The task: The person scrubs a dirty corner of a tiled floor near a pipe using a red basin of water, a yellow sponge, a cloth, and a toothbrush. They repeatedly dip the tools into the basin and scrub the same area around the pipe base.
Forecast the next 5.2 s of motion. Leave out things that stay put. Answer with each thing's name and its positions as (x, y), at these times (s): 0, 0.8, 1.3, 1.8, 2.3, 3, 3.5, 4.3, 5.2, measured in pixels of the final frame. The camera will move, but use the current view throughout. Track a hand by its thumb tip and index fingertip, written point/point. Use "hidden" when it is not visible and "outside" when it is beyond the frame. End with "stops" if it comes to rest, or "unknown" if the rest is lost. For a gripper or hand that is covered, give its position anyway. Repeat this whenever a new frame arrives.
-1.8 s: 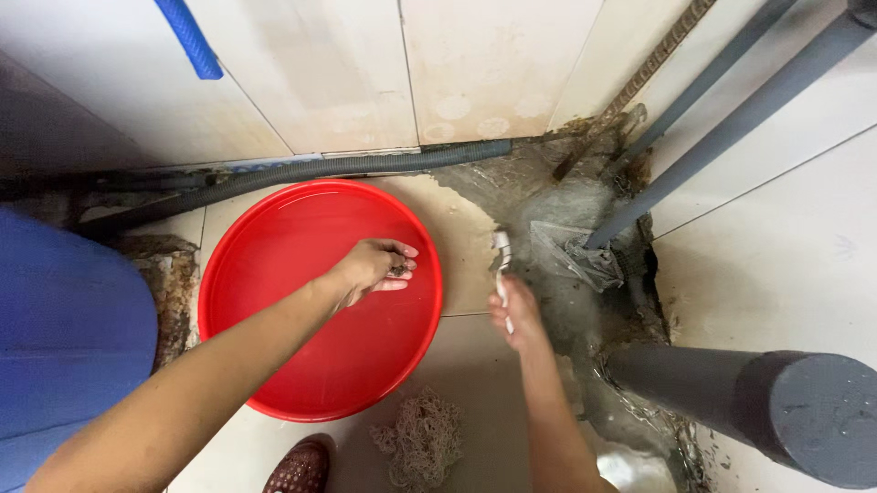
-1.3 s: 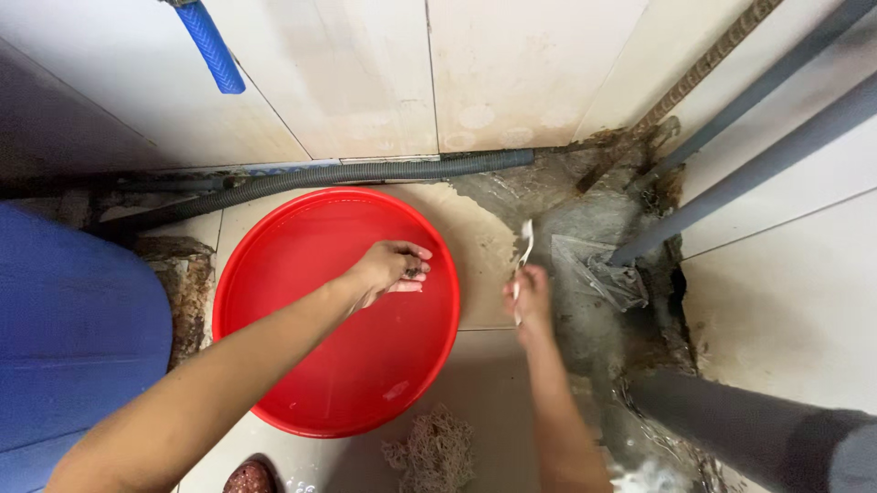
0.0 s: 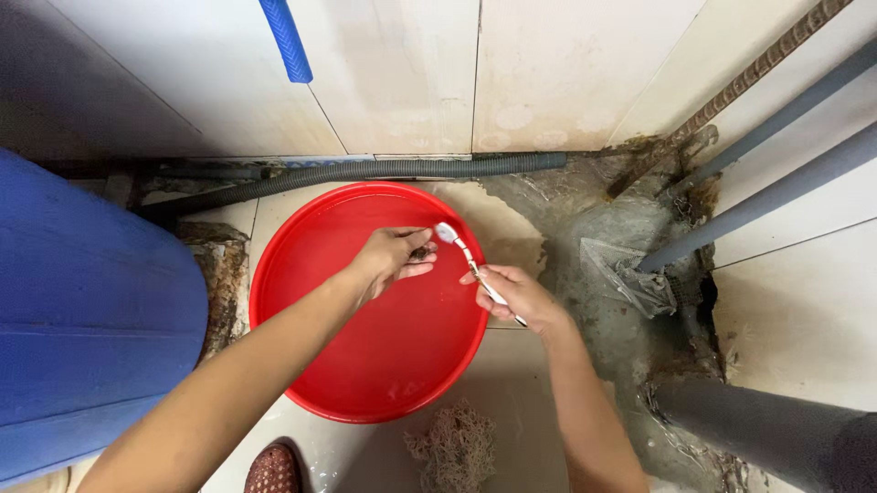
white toothbrush: (477, 271) (471, 245) (457, 255) (461, 255) (473, 236) (433, 222) (613, 275) (596, 294) (559, 280)
small dark clump of debris: (421, 252) (403, 238) (411, 237) (394, 237) (401, 239) (430, 243) (450, 245) (488, 266) (506, 264)
left hand: (427, 232)/(435, 238) (409, 223)/(413, 229) (423, 218)/(427, 225) (405, 217)/(413, 222) (410, 216)/(420, 223) (428, 239)/(435, 237) (445, 243)/(453, 241) (484, 260)/(491, 259) (506, 260)/(513, 259)
right hand: (483, 271)/(465, 284) (473, 254)/(458, 262) (463, 262)/(447, 270) (470, 262)/(453, 272) (479, 248)/(461, 255) (436, 256)/(436, 242) (605, 296)/(615, 276) (578, 298)/(598, 291) (562, 285)/(574, 278)

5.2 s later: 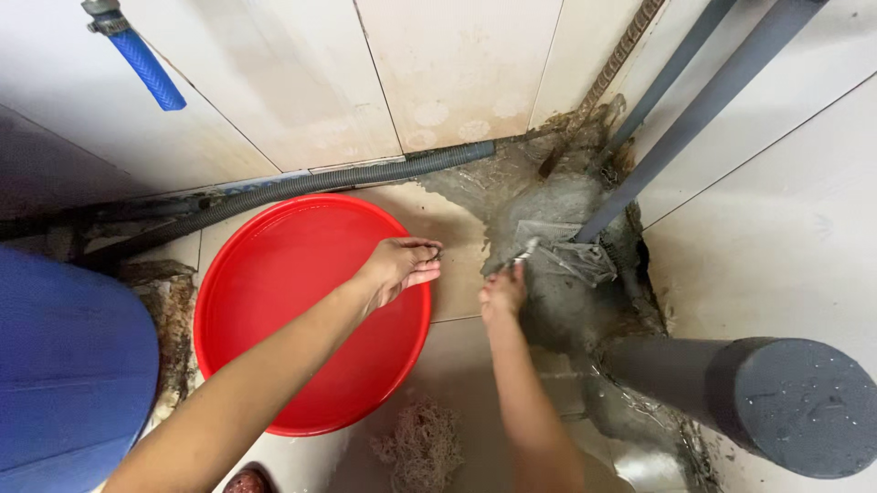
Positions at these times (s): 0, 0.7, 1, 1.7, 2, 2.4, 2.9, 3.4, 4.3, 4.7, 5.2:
white toothbrush: (511, 263) (551, 261) (587, 270) (582, 267) (572, 265) (578, 265) (575, 294) (598, 316) (614, 308) (616, 329) (594, 367)
small dark clump of debris: (436, 255) (431, 258) (416, 253) (411, 260) (410, 258) (395, 256) (397, 260) (415, 257) (414, 249) (429, 246) (465, 258)
left hand: (434, 250)/(443, 248) (431, 252)/(439, 250) (412, 250)/(421, 246) (406, 255)/(415, 253) (406, 253)/(417, 252) (391, 261)/(402, 258) (394, 254)/(404, 254) (415, 251)/(425, 249) (410, 239)/(421, 240) (425, 238)/(434, 240) (460, 256)/(468, 257)
right hand: (514, 268)/(526, 258) (544, 274)/(557, 263) (592, 290)/(601, 269) (593, 295)/(592, 273) (584, 295)/(584, 274) (592, 311)/(597, 294) (579, 312)/(591, 292) (597, 337)/(616, 310) (612, 323)/(620, 311) (629, 330)/(631, 323) (609, 379)/(602, 364)

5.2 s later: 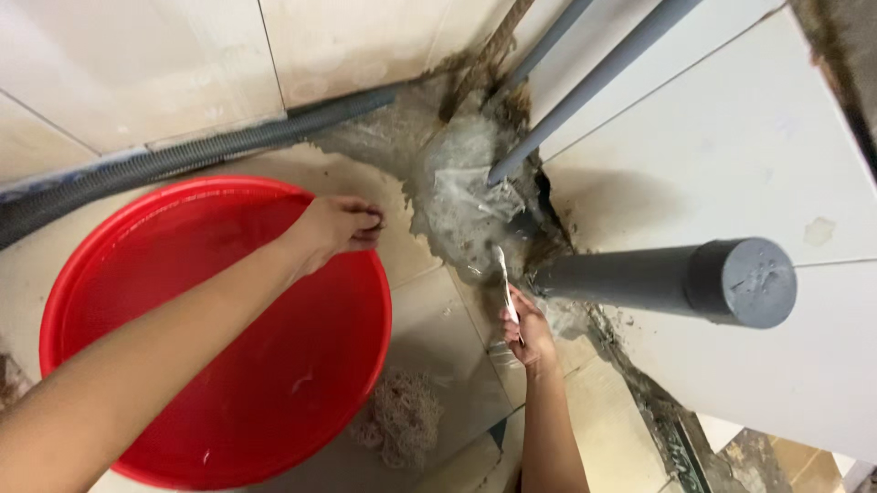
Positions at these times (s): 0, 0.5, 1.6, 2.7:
white toothbrush: (508, 293) (478, 282) (484, 143) (447, 33)
small dark clump of debris: (377, 222) (397, 222) (347, 187) (381, 170)
left hand: (373, 220)/(379, 219) (390, 218)/(396, 216) (348, 172)/(353, 180) (368, 162)/(381, 161)
right hand: (515, 299)/(505, 288) (484, 290)/(477, 281) (497, 165)/(494, 151) (399, 156)/(390, 137)

